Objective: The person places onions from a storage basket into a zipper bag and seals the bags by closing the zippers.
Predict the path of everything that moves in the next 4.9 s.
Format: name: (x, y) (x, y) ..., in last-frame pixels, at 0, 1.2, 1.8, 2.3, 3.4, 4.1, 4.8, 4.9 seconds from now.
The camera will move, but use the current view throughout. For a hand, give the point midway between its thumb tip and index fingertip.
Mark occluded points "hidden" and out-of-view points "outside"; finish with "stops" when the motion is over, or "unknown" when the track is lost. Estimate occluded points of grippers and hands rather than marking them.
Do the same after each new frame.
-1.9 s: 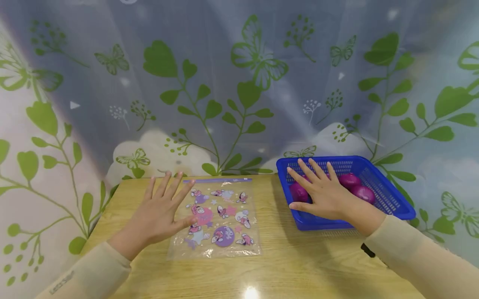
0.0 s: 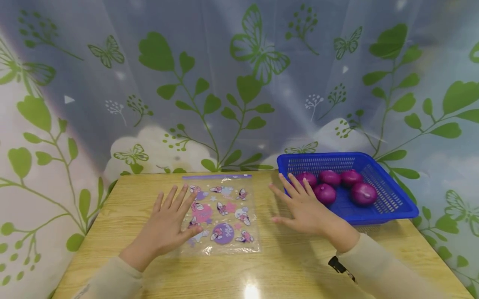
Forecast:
left hand: (202, 206) (207, 217) unknown
right hand: (269, 199) (247, 211) (241, 219) (239, 223) unknown

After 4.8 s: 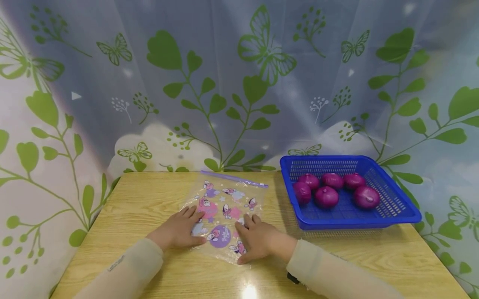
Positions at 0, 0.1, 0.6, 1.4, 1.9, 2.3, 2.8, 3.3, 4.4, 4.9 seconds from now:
left hand: (206, 222) (206, 221) (205, 224) (203, 227) (204, 220) (204, 219) (204, 237) (206, 234) stops
right hand: (237, 237) (237, 237) (237, 215) (240, 221) (239, 229) (241, 233) (241, 211) (242, 217) stops

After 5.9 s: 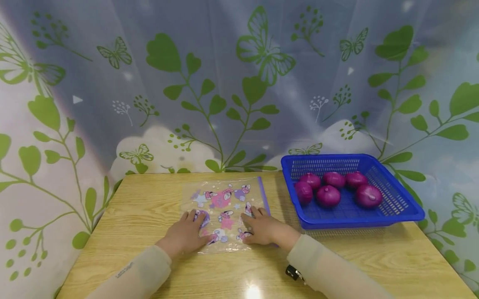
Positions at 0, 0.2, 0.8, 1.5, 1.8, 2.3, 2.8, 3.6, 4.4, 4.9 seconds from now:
left hand: (210, 221) (210, 221) (210, 221) (209, 222) (212, 223) (221, 227) (227, 228) stops

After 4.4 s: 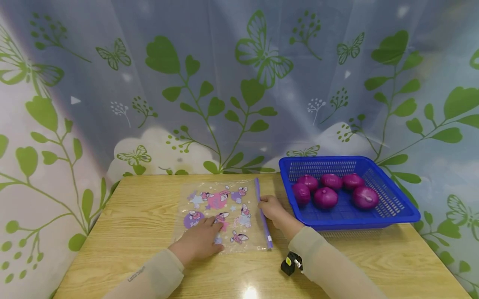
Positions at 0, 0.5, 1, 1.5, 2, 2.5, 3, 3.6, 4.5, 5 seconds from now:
left hand: (225, 231) (224, 230) (232, 227) (244, 219) (253, 213) (255, 209) (254, 210) (252, 208) (252, 208) (248, 207)
right hand: (259, 199) (255, 200) (257, 197) (257, 195) (254, 193) (250, 192) (251, 191) (250, 191) (251, 196) (250, 196)

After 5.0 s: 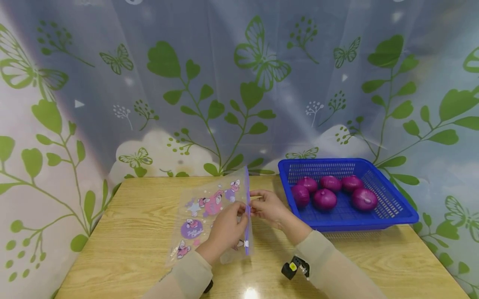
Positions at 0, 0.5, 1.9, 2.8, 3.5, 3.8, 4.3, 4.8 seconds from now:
clear zipper bag with purple cartoon print: (214, 217) (213, 213) (218, 212) (224, 210) (229, 206) stops
left hand: (247, 208) (244, 208) (236, 194) (232, 187) (226, 183) (223, 182) (218, 183) (217, 183)
right hand: (249, 198) (250, 198) (254, 197) (255, 185) (266, 180) (269, 179) (272, 178) (273, 178)

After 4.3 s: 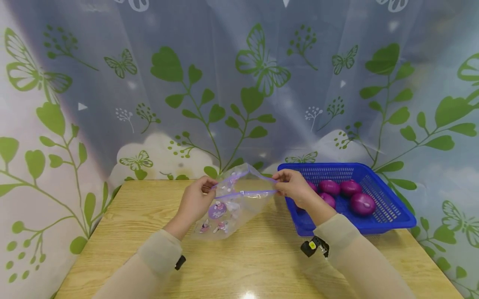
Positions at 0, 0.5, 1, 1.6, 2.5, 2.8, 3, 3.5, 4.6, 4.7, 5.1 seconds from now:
left hand: (218, 185) (217, 186) (222, 190) (226, 190) (232, 191) (232, 192) (231, 191) (233, 192) stops
right hand: (272, 181) (273, 181) (272, 182) (267, 183) (267, 186) (267, 187) (267, 187) (265, 187) (270, 180) (273, 179) (281, 172)

